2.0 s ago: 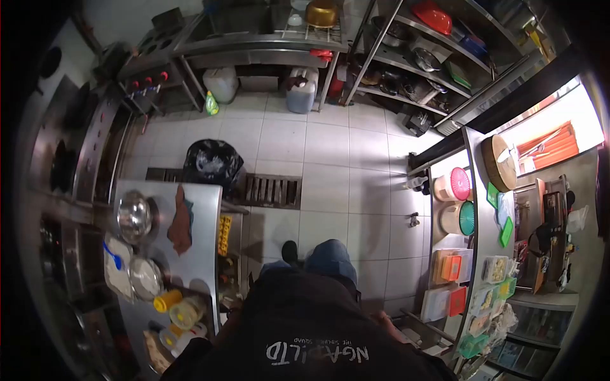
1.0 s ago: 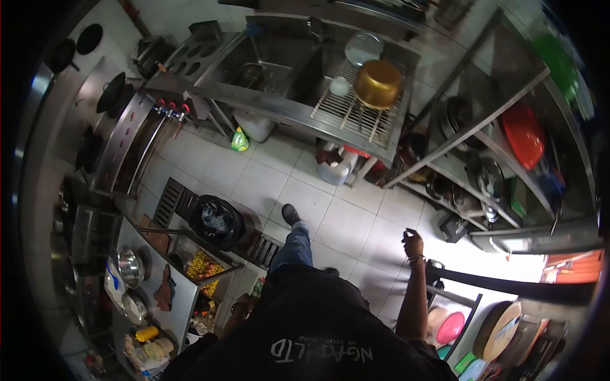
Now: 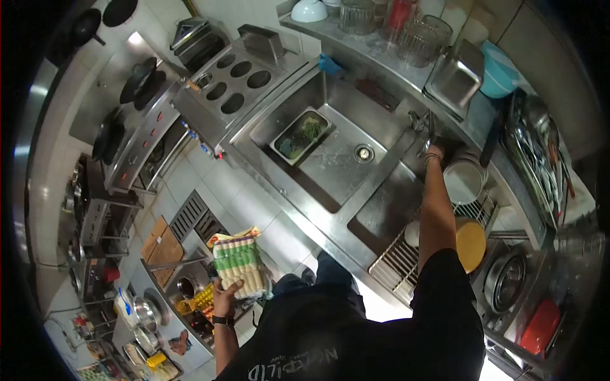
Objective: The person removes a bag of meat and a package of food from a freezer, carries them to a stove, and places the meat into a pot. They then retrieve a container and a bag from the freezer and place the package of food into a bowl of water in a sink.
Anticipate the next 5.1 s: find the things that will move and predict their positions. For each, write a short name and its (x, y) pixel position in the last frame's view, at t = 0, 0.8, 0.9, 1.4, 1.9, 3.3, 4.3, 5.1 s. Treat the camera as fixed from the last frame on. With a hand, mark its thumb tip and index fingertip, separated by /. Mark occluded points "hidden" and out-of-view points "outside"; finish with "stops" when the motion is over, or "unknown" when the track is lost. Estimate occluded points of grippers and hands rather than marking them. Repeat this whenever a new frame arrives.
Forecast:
green and yellow food package: (238, 264) (375, 170) (383, 169) (391, 161) (380, 161) stops
steel mixing bowl: (146, 313) (146, 313) (146, 313) (146, 313) (146, 313) (146, 313) (148, 312) (168, 250)
steel swivel faucet: (426, 132) (422, 144) stops
left hand: (240, 281)/(231, 271) (362, 177)/(360, 170) (371, 175)/(369, 168) (383, 168)/(382, 164) (371, 166)/(369, 164) (333, 214)/(324, 225) (155, 320)/(162, 315) (170, 274)/(173, 271)
right hand: (426, 135)/(430, 143) (401, 164)/(398, 163) (396, 173)/(387, 170) (391, 170)/(399, 169) (398, 159)/(399, 161) (402, 205)/(408, 196) (424, 161)/(416, 165) (389, 168)/(395, 182)

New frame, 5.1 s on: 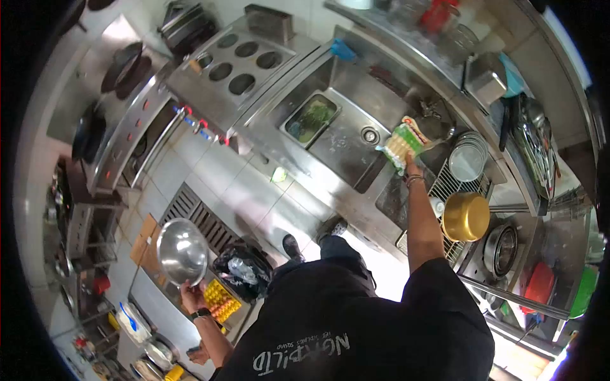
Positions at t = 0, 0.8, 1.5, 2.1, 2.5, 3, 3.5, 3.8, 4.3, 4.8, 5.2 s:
steel mixing bowl: (182, 251) (169, 301) hidden hidden hidden hidden hidden hidden hidden hidden hidden
left hand: (186, 279)/(188, 275) (182, 305)/(184, 302) (191, 285)/(196, 285) (177, 262)/(183, 261) (264, 217)/(268, 213) (387, 275)/(383, 274) (487, 260)/(488, 257) (494, 256)/(495, 255) (502, 256)/(504, 255) (503, 253)/(506, 252) (510, 250)/(513, 250)
right hand: (409, 149)/(410, 163) (403, 150)/(400, 151) (409, 207)/(434, 205) (422, 328)/(426, 330) (494, 268)/(495, 270) (500, 253)/(499, 257) (506, 255)/(506, 257) (511, 259)/(510, 259) (508, 269)/(508, 267) (511, 267)/(511, 266) (512, 266)/(513, 265)

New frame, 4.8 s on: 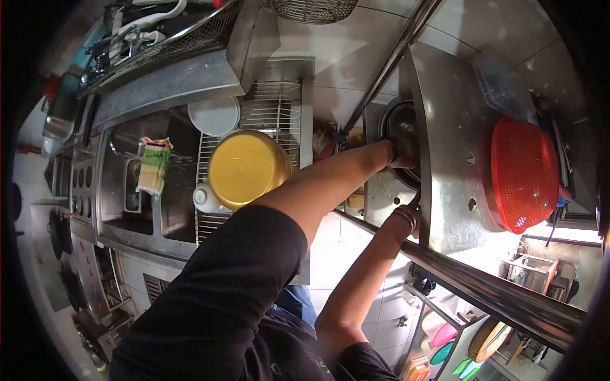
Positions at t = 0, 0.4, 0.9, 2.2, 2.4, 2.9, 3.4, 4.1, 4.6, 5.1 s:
green and yellow food package: (154, 166) (154, 166) (154, 166) (153, 164) (159, 158) (139, 161) (149, 174) (143, 174) (150, 172) (155, 171)
large steel mixing bowl: (403, 136) (404, 133) (361, 130) (125, 251) (126, 240) (145, 176) stops
left hand: (411, 153)/(419, 147) (417, 143)/(426, 138) (337, 176)/(338, 172) (132, 290)/(131, 283) (131, 277)/(129, 269) (150, 215)/(149, 209) (152, 214)/(154, 208) (141, 207)/(146, 198) (147, 169)/(147, 167) (131, 136)/(135, 134)
right hand: (423, 180)/(429, 174) (425, 174)/(432, 168) (416, 153)/(423, 149) (150, 165)/(163, 167) (157, 155)/(165, 157) (138, 162)/(150, 155) (155, 184)/(162, 170) (180, 295)/(180, 281) (276, 336)/(284, 336) (247, 355)/(248, 356)

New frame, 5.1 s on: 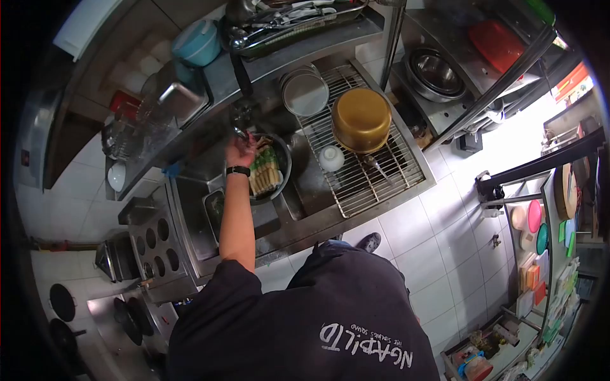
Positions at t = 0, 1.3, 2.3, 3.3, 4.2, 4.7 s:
steel swivel faucet: (238, 128) (223, 140) (228, 134) stops
left hand: (237, 133)/(242, 130) (230, 147)/(233, 147) (236, 162)/(229, 149) (229, 261)/(226, 261) (184, 134)/(157, 126) (201, 80)/(138, 97)
right hand: (408, 308)/(408, 311) (407, 301)/(406, 301) (384, 211)/(384, 206) (253, 152)/(255, 154) (415, 273)/(420, 276) (414, 283)/(415, 289)

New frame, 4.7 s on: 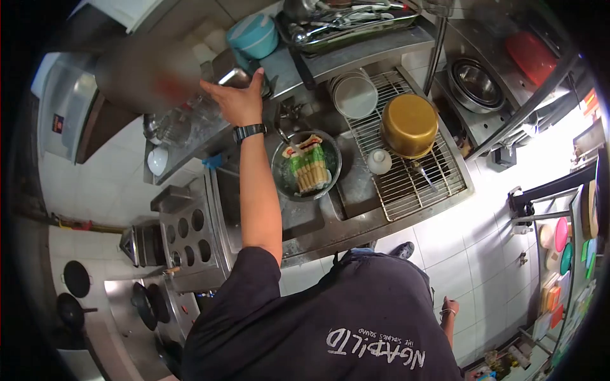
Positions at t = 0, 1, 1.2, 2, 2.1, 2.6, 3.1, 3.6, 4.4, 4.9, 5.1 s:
rectangular steel pan: (234, 74) (219, 87) (214, 103) (349, 144) (341, 134) (322, 130) (333, 123) (327, 125) (301, 129) (355, 157) (377, 172)
nested rectangular steel pans: (245, 90) (236, 85) (225, 100) (367, 145) (358, 134) (356, 135) (365, 133) (360, 124) (388, 134) (402, 154) (420, 170)
left hand: (265, 69)/(197, 77) (222, 80)/(184, 106) (195, 125)/(204, 110) (335, 156)/(324, 148) (328, 146)/(318, 138) (301, 141)/(291, 136) (315, 132)/(297, 124) (306, 134)/(302, 133) (299, 140)/(267, 132) (333, 165)/(334, 162) (358, 182)/(358, 179)
right hand: (445, 293)/(445, 300) (461, 246)/(461, 249) (448, 226)/(452, 219) (364, 165)/(365, 156) (358, 155)/(362, 148) (348, 155)/(349, 143) (335, 144)/(334, 137) (346, 151)/(342, 144) (389, 149)/(386, 137) (397, 171)/(392, 161) (409, 191)/(405, 180)

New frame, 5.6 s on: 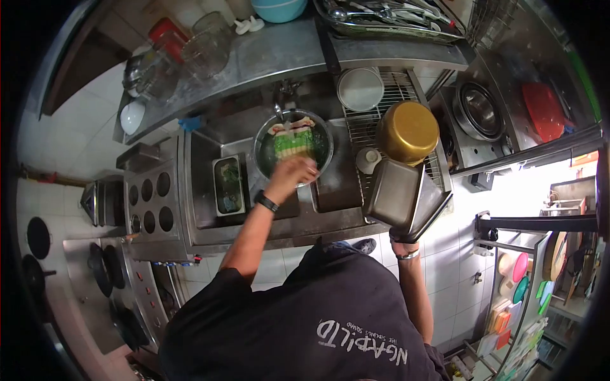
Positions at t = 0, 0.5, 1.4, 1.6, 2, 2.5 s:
green and yellow food package: (294, 141) (294, 141) (294, 141) (294, 141) (291, 154) (332, 179)
large steel mixing bowl: (294, 147) (294, 147) (294, 147) (294, 147) (290, 155) (331, 180)
rectangular steel pan: (395, 193) (426, 244) (444, 264) (446, 265) (452, 262) (468, 276)
nested rectangular steel pans: (425, 208) (451, 263) (462, 287) (463, 286) (469, 283) (477, 300)
left hand: (309, 162)/(312, 164) (301, 93)/(303, 83) (253, 128)/(242, 118) (267, 162)/(269, 165) (277, 186)/(275, 185) (311, 217)/(305, 217)
right hand: (411, 218)/(405, 214) (428, 271)/(423, 265) (436, 286)/(435, 280) (437, 288)/(436, 280) (445, 287)/(443, 279) (459, 298)/(457, 297)

